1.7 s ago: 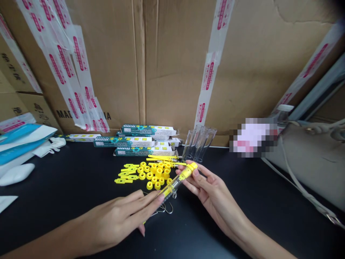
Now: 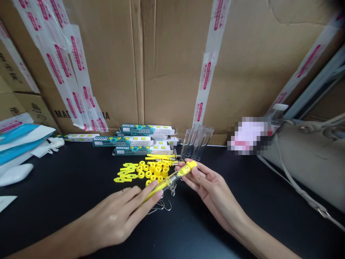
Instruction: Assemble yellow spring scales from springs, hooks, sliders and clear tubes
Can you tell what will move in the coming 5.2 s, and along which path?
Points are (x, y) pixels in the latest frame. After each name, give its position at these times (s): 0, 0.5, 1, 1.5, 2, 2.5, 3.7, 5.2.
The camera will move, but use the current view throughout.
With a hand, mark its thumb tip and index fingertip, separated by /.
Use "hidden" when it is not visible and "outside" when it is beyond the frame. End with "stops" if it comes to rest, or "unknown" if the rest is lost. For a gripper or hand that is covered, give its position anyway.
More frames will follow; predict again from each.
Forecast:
right hand: (192, 166)/(185, 159) (191, 166)/(184, 158) (190, 166)/(184, 159) (190, 165)/(188, 160) (190, 166)/(188, 167) (189, 167)/(186, 164) (192, 164)/(187, 152) (191, 165)/(187, 153)

